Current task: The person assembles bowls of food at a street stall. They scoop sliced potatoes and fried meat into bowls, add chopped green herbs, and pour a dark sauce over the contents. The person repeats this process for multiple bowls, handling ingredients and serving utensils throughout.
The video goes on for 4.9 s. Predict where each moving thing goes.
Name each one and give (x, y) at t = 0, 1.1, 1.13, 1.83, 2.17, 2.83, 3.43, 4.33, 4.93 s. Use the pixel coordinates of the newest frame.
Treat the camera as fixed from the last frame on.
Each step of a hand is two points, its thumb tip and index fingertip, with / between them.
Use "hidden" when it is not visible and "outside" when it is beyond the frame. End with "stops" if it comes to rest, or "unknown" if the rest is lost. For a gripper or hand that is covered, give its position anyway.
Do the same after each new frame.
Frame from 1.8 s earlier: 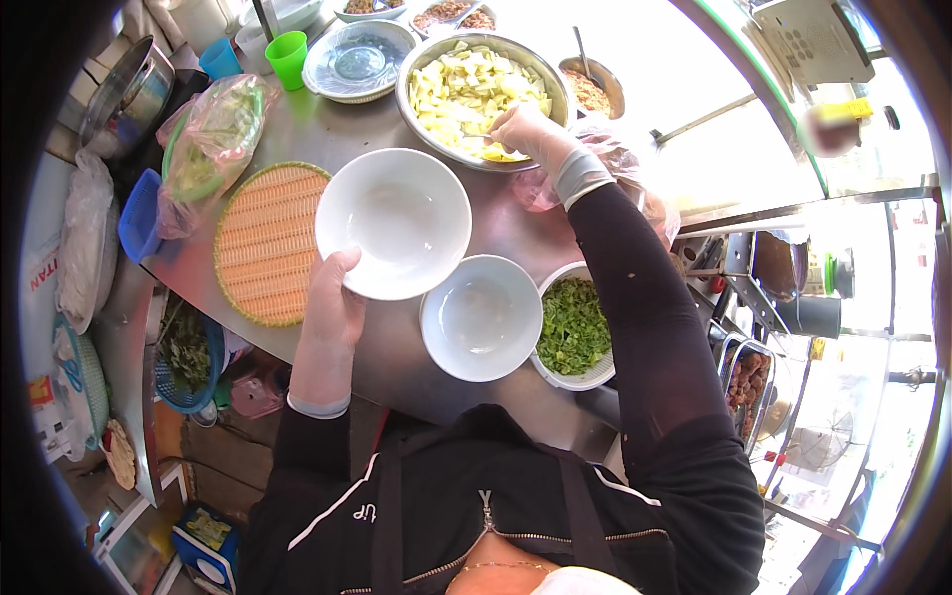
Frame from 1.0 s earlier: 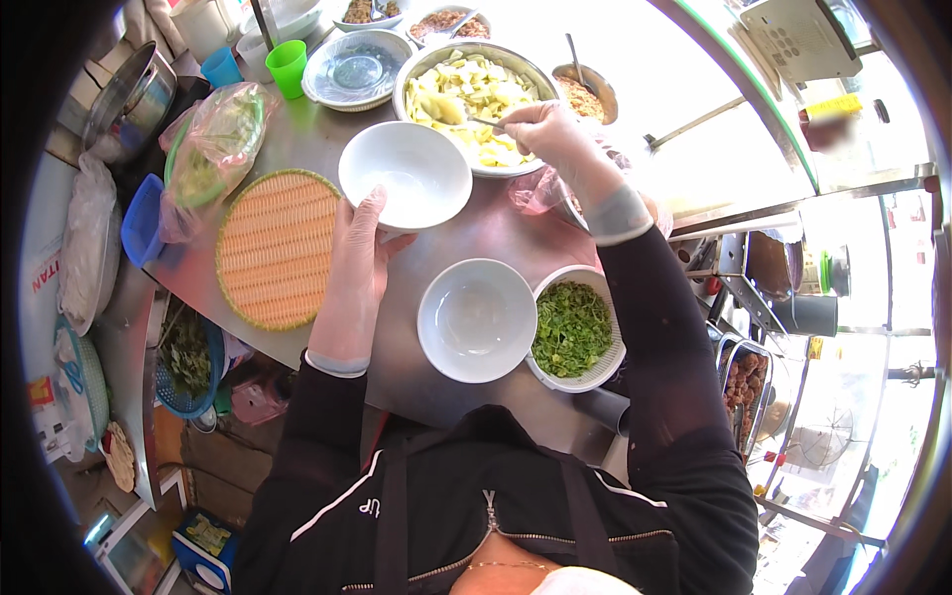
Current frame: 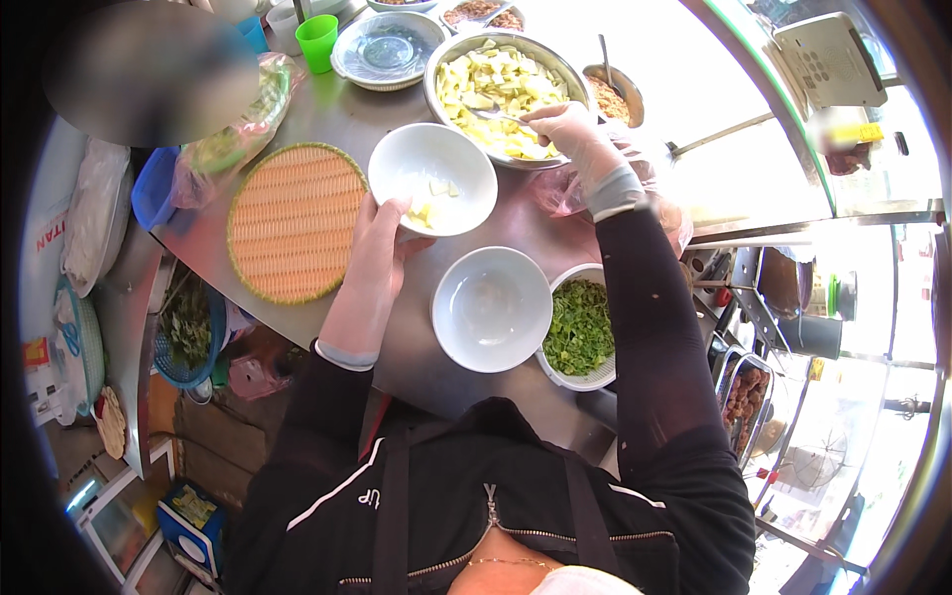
white ceramic bowl: (433, 178) (511, 324) (529, 339) (644, 498) (660, 502) (678, 505) (685, 501) (683, 495) (689, 492)
metal tongs: hidden (731, 446) (725, 442) (704, 520) (713, 510) (715, 513) (732, 518) (725, 492) (700, 522)
scoop of potato slices: (427, 207) (507, 343) (524, 358) (636, 504) (650, 508) (662, 514) (667, 510) (664, 506) hidden
fried meat slices: hidden hidden hidden hidden (713, 481) (678, 500) stops
left hand: (405, 196)/(401, 179) (461, 342)/(463, 283) (486, 361)/(485, 300) (649, 497)/(644, 463) (664, 502)/(663, 467) (686, 503)/(680, 473) (690, 499)/(687, 471) (685, 495)/(681, 466) (689, 495)/(691, 459)
right hand: (531, 124)/(523, 120) (726, 459)/(740, 449) (718, 469)/(731, 461) (700, 547)/(708, 538) (709, 536)/(713, 528) (713, 540)/(717, 536) (723, 550)/(734, 540) (728, 519)/(730, 511) (708, 548)/(716, 539)

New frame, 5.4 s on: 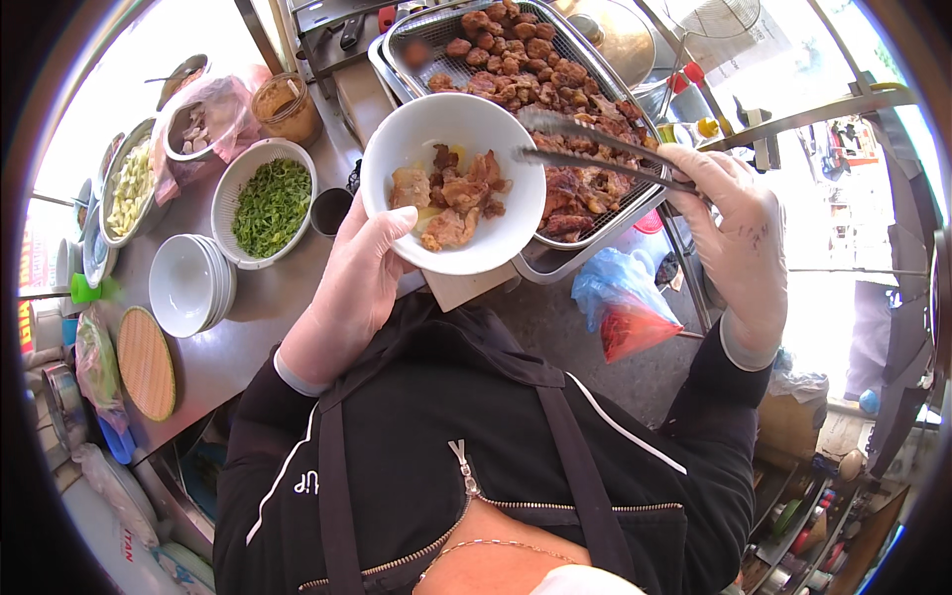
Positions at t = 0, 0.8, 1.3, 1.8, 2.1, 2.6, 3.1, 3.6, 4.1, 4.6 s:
white ceramic bowl: (454, 183) (432, 178) (423, 166) (427, 136) (430, 132) (429, 130) (431, 123) (424, 136) stops
metal tongs: (602, 153) (539, 144) (556, 50) (581, 20) (507, 53) (554, 23) (521, 46) (608, 27) (574, 23) (520, 54)
fried meat slices: (451, 198) (431, 196) (423, 185) (428, 155) (432, 151) (431, 148) (432, 140) (434, 152) (428, 151) (425, 149)
fried meatball: hidden hidden hidden (523, 21) (407, 109) (405, 102) (406, 93) (406, 110) (398, 106) (393, 103)
fried meatball: hidden hidden hidden hidden hidden (514, 29) (450, 79) (383, 165) stops
fried meatball: hidden hidden hidden hidden hidden hidden hidden hidden (524, 24) (439, 96)
left hand: (407, 212)/(404, 164) (383, 206)/(391, 170) (365, 185)/(383, 164) (377, 151)/(394, 131) (378, 144)/(394, 126) (379, 139)/(393, 123) (374, 118)/(392, 114) (355, 134)/(387, 132) (356, 139)/(388, 133) (362, 142)/(376, 123)
right hand: (677, 193)/(668, 155) (636, 176)/(618, 143) (594, 73)/(596, 64) (635, 59)/(628, 46) (585, 99)/(574, 73) (601, 48)/(601, 41) (613, 95)/(597, 69) (656, 67)/(659, 49) (624, 55)/(627, 50) (609, 108)/(598, 73)

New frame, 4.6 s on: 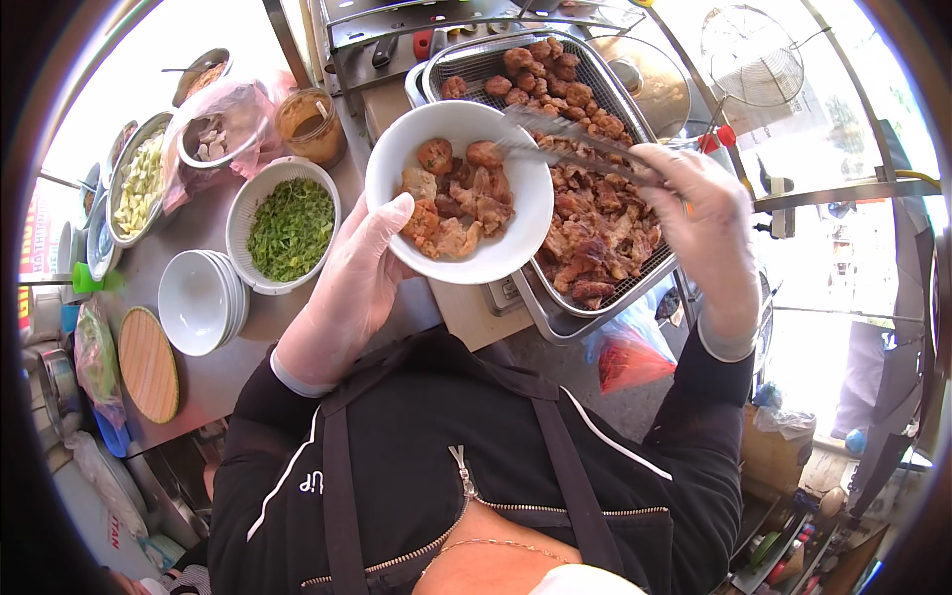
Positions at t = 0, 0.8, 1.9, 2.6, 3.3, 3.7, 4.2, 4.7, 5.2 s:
white ceramic bowl: (460, 190) (440, 204) (375, 273) (158, 309) (167, 275) (199, 251) (225, 236) (230, 223) (233, 208)
metal tongs: (588, 149) (605, 108) (605, 140) (604, 157) (602, 173) stops
small condiment spoon: hidden hidden hidden (296, 130) (296, 130) (289, 132) (280, 135) (316, 116) (327, 110)
fried meat slices: (464, 208) (445, 222) (386, 277) (174, 314) (185, 279) (218, 260) (242, 249) (245, 238) (247, 225)
fried meatball: (434, 155) (417, 168) (344, 232) (143, 306) (156, 262) (192, 236) (217, 222) (220, 209) (222, 199)
fried meatball: (421, 220) (401, 237) (354, 301) (169, 344) (177, 303) hidden hidden hidden hidden
fried meatball: (483, 153) (467, 163) (392, 215) (150, 271) (170, 234) (207, 210) (236, 199) (243, 187) (246, 176)
pinch of chopped green herbs: hidden hidden hidden hidden (287, 195) (224, 249) (249, 239) (252, 228) (254, 216)
left hand: (403, 199)/(412, 168) (383, 234)/(394, 195) (341, 311)/(338, 251) (146, 357)/(152, 327) (165, 314)/(166, 283) (194, 282)/(202, 245) (215, 267)/(226, 231) (218, 256)/(228, 223) (222, 241)/(228, 209)
right hand: (650, 187)/(645, 151) (652, 132)/(646, 115) (661, 177)/(651, 148) (308, 193)/(304, 188) (293, 190)/(291, 180) (205, 233)/(189, 236) (280, 118)/(278, 107) (327, 113)/(327, 109) (361, 98)/(363, 92)

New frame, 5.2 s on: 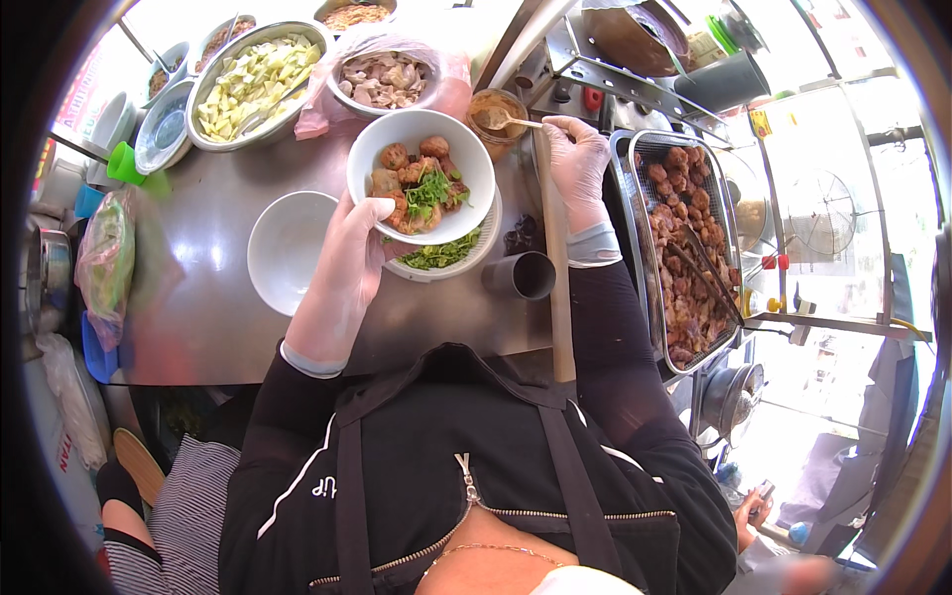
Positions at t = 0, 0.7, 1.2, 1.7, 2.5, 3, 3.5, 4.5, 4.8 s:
white ceramic bowl: (421, 176) (430, 161) (289, 110) hidden hidden hidden hidden hidden hidden
small condiment spoon: (515, 120) (493, 135) (500, 132) stops
white electronic device with stand: hidden hidden hidden hidden hidden hidden hidden (588, 101) (590, 126)
fried meat slices: (415, 198) (427, 177) (307, 135) hidden hidden hidden hidden hidden hidden
fried meatball: (394, 156) (402, 147) (266, 96) hidden hidden hidden hidden hidden hidden
fried meatball: (434, 147) (372, 99) (313, 58) hidden hidden hidden hidden hidden hidden
pinch of chopped green herbs: (427, 192) (439, 173) (322, 119) hidden hidden hidden hidden hidden hidden
left hand: (389, 204)/(385, 168) (401, 186)/(404, 157) (249, 170)/(281, 128) unknown
right hand: (545, 125)/(548, 120) (560, 142)/(560, 135) (531, 129)/(545, 95) (539, 160)/(555, 125) (553, 199)/(571, 163) (554, 212)/(571, 177) (571, 220)/(587, 190) (571, 236)/(581, 209) (568, 248)/(579, 223)

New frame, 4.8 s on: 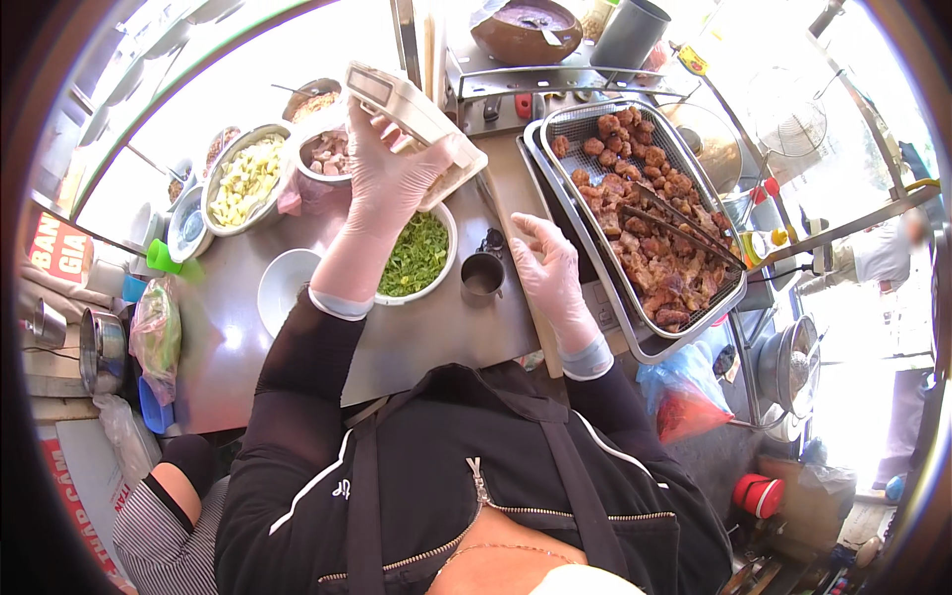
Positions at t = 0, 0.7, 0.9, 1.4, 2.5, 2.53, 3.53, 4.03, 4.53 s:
white electronic device with stand: (416, 126) (302, 124) (282, 97) (229, 143) (337, 56) (343, 55) (379, 70) stops
translucent plastic cup: hidden hidden hidden (394, 94) (386, 102) (389, 103) (429, 109) (434, 107) (377, 76)
long white plastic spoon: hidden hidden hidden hidden (429, 106) (431, 109) (483, 123) (485, 120) (411, 73)
left hand: (454, 146)/(378, 93) (349, 122)/(270, 106) (326, 94)/(259, 85) (264, 136)/(209, 133) (366, 52)/(312, 62) (373, 53)/(317, 61) (410, 69)/(349, 78) (399, 74)/(349, 86) (298, 57)/(285, 60)
right hand: (513, 242)/(518, 216) (462, 117)/(459, 99) (433, 129)/(429, 109) (382, 113)/(385, 109) (420, 158)/(408, 143) (422, 162)/(411, 145) (464, 186)/(458, 163) (469, 178)/(465, 159) (405, 109)/(402, 103)

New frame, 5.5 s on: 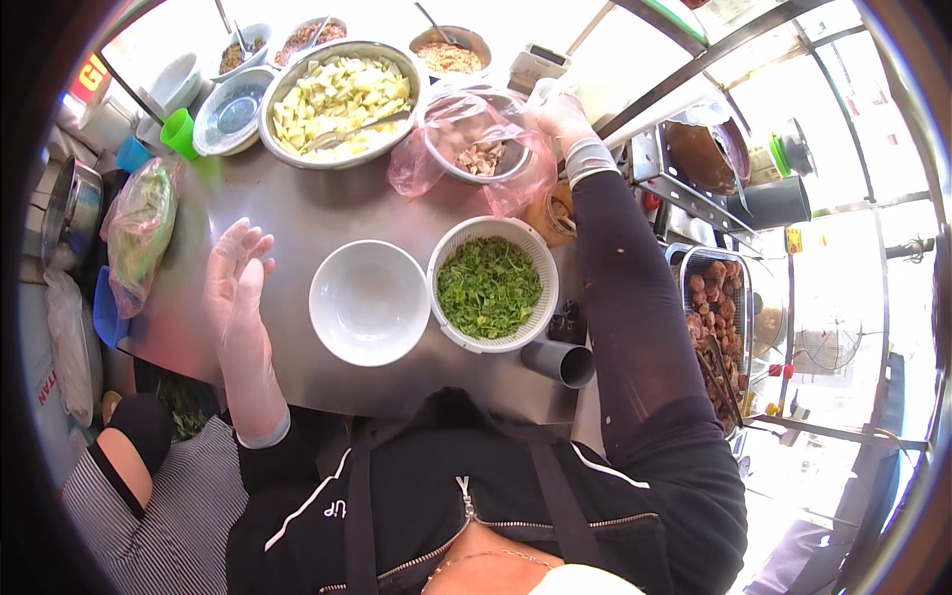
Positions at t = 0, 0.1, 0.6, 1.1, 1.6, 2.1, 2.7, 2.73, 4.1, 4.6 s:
translucent plastic cup: (553, 101) (545, 101) (558, 122) (547, 102) (545, 76) (500, 222) (637, 510) (643, 526) (793, 559) (807, 561)
long white plastic spoon: hidden hidden hidden hidden hidden (500, 266) (614, 543) (629, 556) hidden hidden
left hand: (253, 262)/(245, 223) (274, 260)/(263, 225) (319, 285)/(308, 258) outside outside (483, 308)/(423, 156) (587, 467)/(628, 445) (596, 478)/(640, 457) (795, 498)/(874, 494) (780, 518)/(844, 515)
right hand: (526, 96)/(538, 98) (524, 99)/(539, 99) (574, 191)/(566, 178) (520, 104)/(540, 97) (533, 97)/(542, 92) (540, 288)/(528, 274) (618, 559)/(641, 564) (636, 573)/(663, 567) unknown

